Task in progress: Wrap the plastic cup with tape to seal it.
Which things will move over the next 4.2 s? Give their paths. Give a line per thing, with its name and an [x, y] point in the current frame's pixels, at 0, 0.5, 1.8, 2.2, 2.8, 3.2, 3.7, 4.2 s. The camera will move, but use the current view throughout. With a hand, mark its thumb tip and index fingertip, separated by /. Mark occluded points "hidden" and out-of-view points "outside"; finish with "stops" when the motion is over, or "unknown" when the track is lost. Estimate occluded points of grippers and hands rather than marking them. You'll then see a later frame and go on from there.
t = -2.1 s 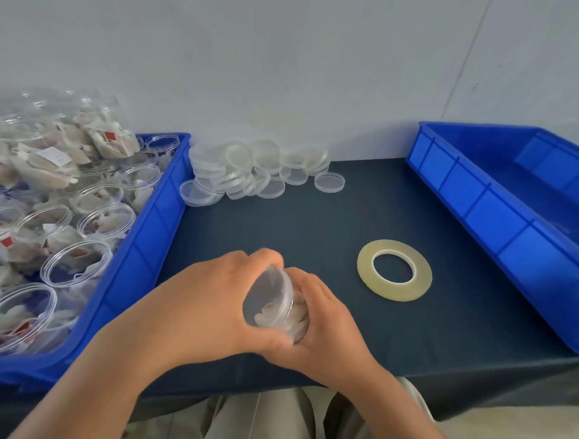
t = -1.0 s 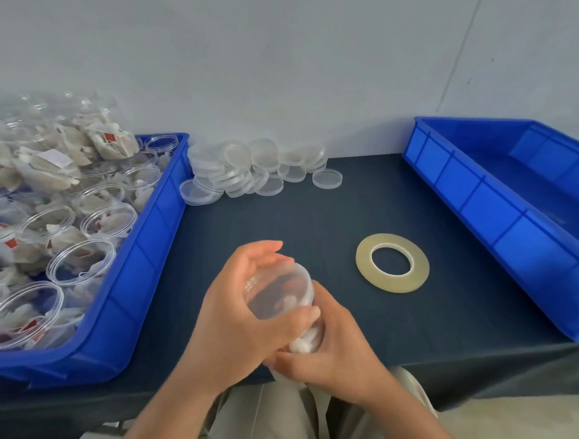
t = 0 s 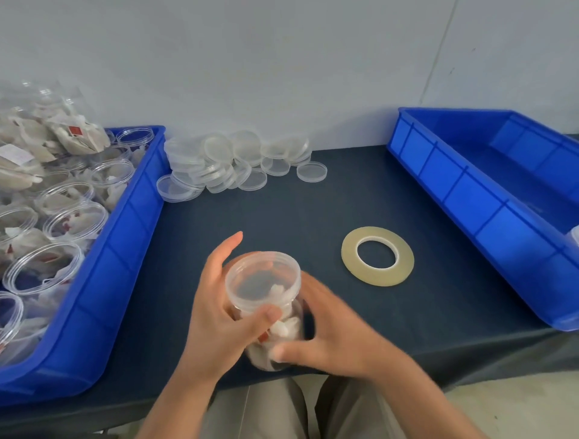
clear plastic cup with tea bags: [270, 324] [259, 289] hidden [276, 310] hidden hidden hidden hidden
translucent round plastic lid: [263, 280] [252, 265] stops
yellowish roll of clear tape: [377, 255] [367, 248] [326, 319] [321, 331] [293, 335] [287, 337] [281, 335] [278, 328]
left hand: [284, 303]/[243, 235] [270, 291]/[243, 235] [342, 305]/[328, 266] [335, 306]/[322, 287] [312, 308]/[302, 293] [308, 311]/[300, 295] [305, 309]/[299, 293] [304, 304]/[298, 290]
right hand: [269, 338]/[270, 276] [353, 258]/[360, 260] [358, 303]/[340, 333] [352, 296]/[330, 299] [327, 309]/[306, 295] [330, 312]/[306, 302] [317, 310]/[300, 299] [323, 300]/[295, 294]

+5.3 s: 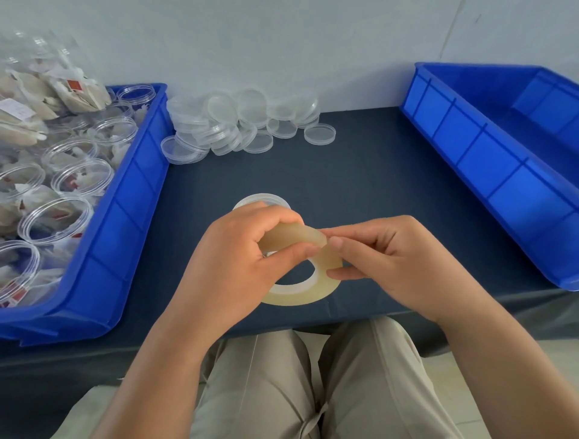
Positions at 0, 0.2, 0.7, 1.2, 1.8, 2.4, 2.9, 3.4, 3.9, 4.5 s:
yellowish roll of clear tape: [293, 264] [291, 265] [284, 272] [283, 275] [280, 279] [295, 277] [291, 269] [297, 272] [350, 252] [347, 257]
left hand: [316, 245]/[305, 233] [315, 246]/[304, 226] [312, 250]/[299, 236] [313, 252]/[300, 240] [310, 252]/[297, 239] [313, 253]/[303, 240] [311, 257]/[305, 241] [320, 259]/[310, 248] [332, 247]/[335, 212] [322, 251]/[320, 253]
right hand: [330, 241]/[307, 233] [329, 238]/[303, 236] [325, 240]/[298, 246] [325, 247]/[302, 255] [327, 247]/[303, 251] [324, 246]/[316, 251] [335, 255]/[317, 254] [344, 264]/[323, 260] [355, 249]/[337, 259] [320, 287]/[333, 262]

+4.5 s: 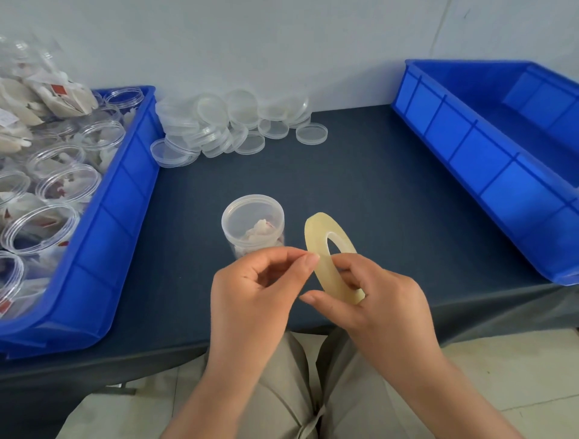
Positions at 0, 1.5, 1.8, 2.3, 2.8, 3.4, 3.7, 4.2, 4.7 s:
yellowish roll of clear tape: [337, 259] [317, 289] [305, 278] [302, 274] [302, 271] stops
left hand: [311, 254]/[310, 255] [336, 280]/[332, 256] [329, 274]/[324, 261] [327, 272]/[317, 257] [326, 268]/[318, 257] [330, 270]/[323, 256] [328, 267]/[321, 252] [327, 259]/[321, 250] [324, 264]/[316, 255]
right hand: [309, 291]/[324, 264] [343, 270]/[321, 302] [334, 261]/[306, 272] [331, 256]/[303, 263] [333, 252]/[302, 259] [335, 252]/[304, 263] [339, 252]/[306, 264] [342, 257]/[303, 255] [341, 256]/[306, 252]

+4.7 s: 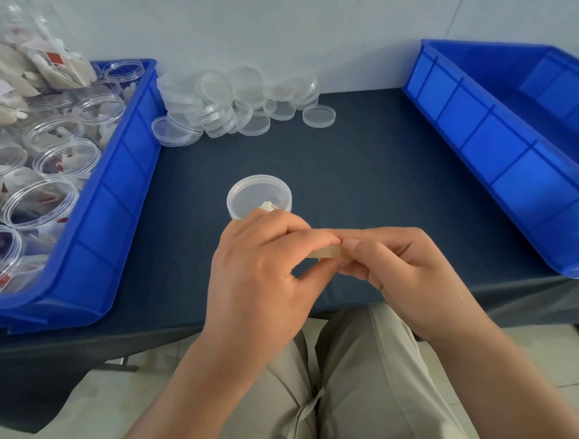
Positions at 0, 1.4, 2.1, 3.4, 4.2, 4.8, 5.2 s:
right hand: [351, 241]/[315, 235] [345, 236]/[311, 230] [345, 240]/[310, 233] [340, 241]/[309, 230] [344, 242]/[308, 233] [339, 238]/[306, 228] [335, 237]/[303, 229]

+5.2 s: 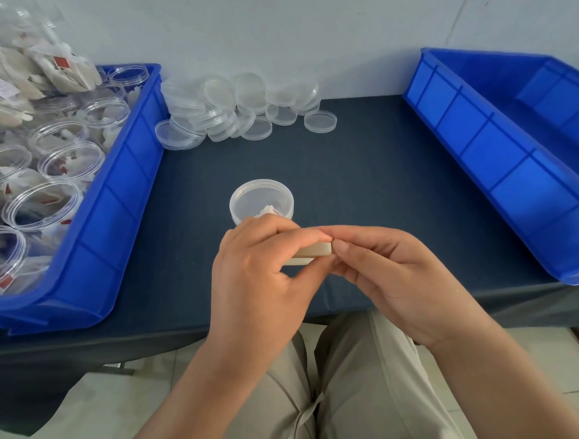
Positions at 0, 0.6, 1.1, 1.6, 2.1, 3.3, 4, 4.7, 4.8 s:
yellowish roll of clear tape: [305, 253] [305, 255] [320, 272] [322, 281] [309, 256] [255, 249] [248, 249] stops
left hand: [327, 252]/[319, 238] [329, 252]/[319, 236] [318, 243]/[323, 228] [321, 236]/[324, 222] [326, 253]/[329, 251] [282, 271]/[292, 251] [274, 269]/[286, 254] [280, 265]/[294, 256] [284, 264]/[292, 257]
right hand: [336, 242]/[305, 233] [340, 245]/[307, 237] [350, 249]/[333, 236] [350, 243]/[352, 236] [348, 247]/[353, 288] [327, 279]/[314, 287] [324, 275]/[318, 292] stops

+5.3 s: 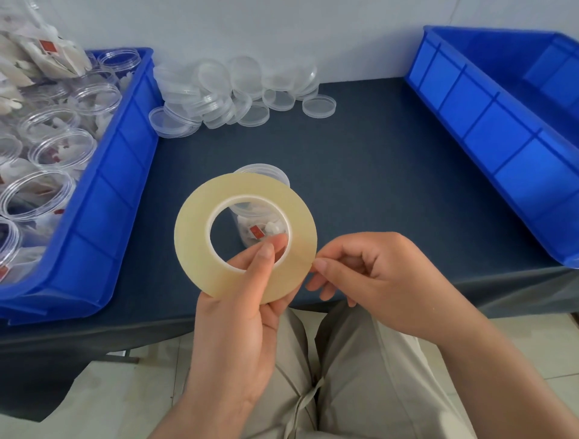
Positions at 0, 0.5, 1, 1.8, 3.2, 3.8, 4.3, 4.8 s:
yellowish roll of clear tape: [245, 239] [244, 239] [231, 242] [241, 244] [375, 258] [363, 281] [372, 287] [353, 212]
left hand: [267, 249]/[286, 240] [273, 250]/[285, 243] [251, 250]/[272, 241] [266, 255]/[282, 244] [331, 269]/[273, 217] [360, 225]/[373, 223] [347, 229]/[364, 212] [290, 214]/[225, 157]
right hand: [316, 260]/[313, 278] [320, 267]/[316, 282] [308, 254]/[305, 273] [322, 268]/[320, 280] [428, 194]/[429, 246] [401, 188]/[357, 209] [356, 227]/[332, 247] [325, 218]/[322, 226]

